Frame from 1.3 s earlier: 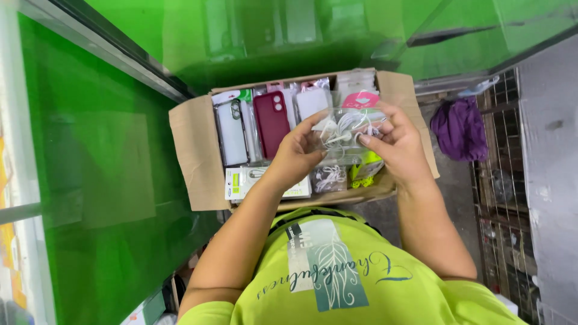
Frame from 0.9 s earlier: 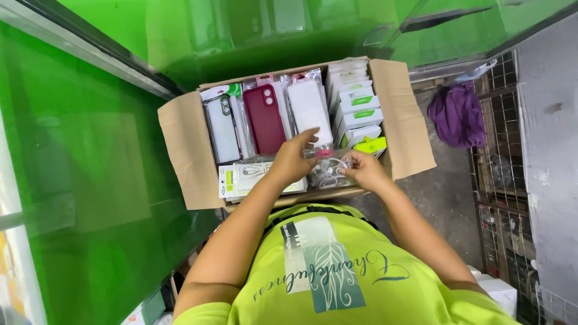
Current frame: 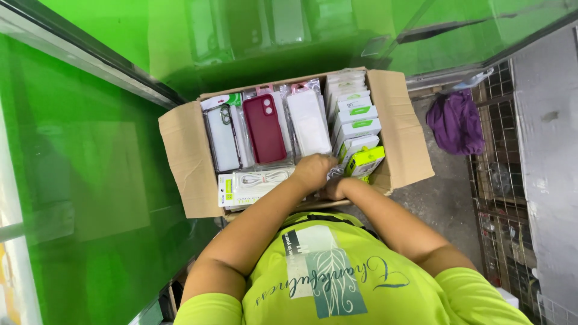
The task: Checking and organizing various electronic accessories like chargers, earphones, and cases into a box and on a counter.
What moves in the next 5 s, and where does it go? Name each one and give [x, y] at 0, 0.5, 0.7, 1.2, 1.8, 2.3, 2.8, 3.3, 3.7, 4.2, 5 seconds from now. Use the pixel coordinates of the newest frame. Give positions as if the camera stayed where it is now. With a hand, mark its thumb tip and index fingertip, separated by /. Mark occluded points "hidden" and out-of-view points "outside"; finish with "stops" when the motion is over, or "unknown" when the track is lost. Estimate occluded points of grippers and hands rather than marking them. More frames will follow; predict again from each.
clear bag of white earphones with pink label: [332, 179] [320, 177] [320, 177] [320, 177] [320, 177] [320, 177] [320, 177] [320, 177] [320, 177] [320, 177] hidden
clear bag of white earphones with pink label: hidden hidden hidden outside outside outside [330, 111] [324, 185] [344, 176] [325, 135] [332, 170]
left hand: [324, 172]/[333, 166] [316, 135]/[325, 124] outside outside outside [286, 16]/outside [288, 123]/[283, 87] [255, 114]/[263, 91] [284, 148]/[305, 124] [309, 149]/[285, 97] [318, 168]/[321, 152]
right hand: [317, 197]/[319, 193] [327, 184]/[332, 181] [331, 74]/[325, 54] outside outside [346, 50]/[351, 20] [352, 116]/[356, 106] [358, 188]/[353, 188] [354, 167]/[360, 160] [349, 135]/[353, 127] [350, 168]/[348, 162]

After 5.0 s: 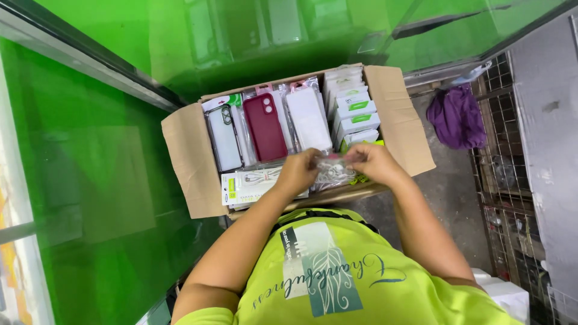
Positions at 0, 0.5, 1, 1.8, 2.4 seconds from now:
clear bag of white earphones with pink label: [332, 170] [331, 173] [334, 176] [321, 176] [321, 176]
left hand: [318, 168]/[321, 152] [319, 178]/[326, 171] [319, 172]/[324, 158] [299, 73]/[300, 59] outside
right hand: [350, 167]/[348, 161] [342, 177]/[340, 173] [351, 186]/[353, 181] [331, 162]/[324, 159] outside

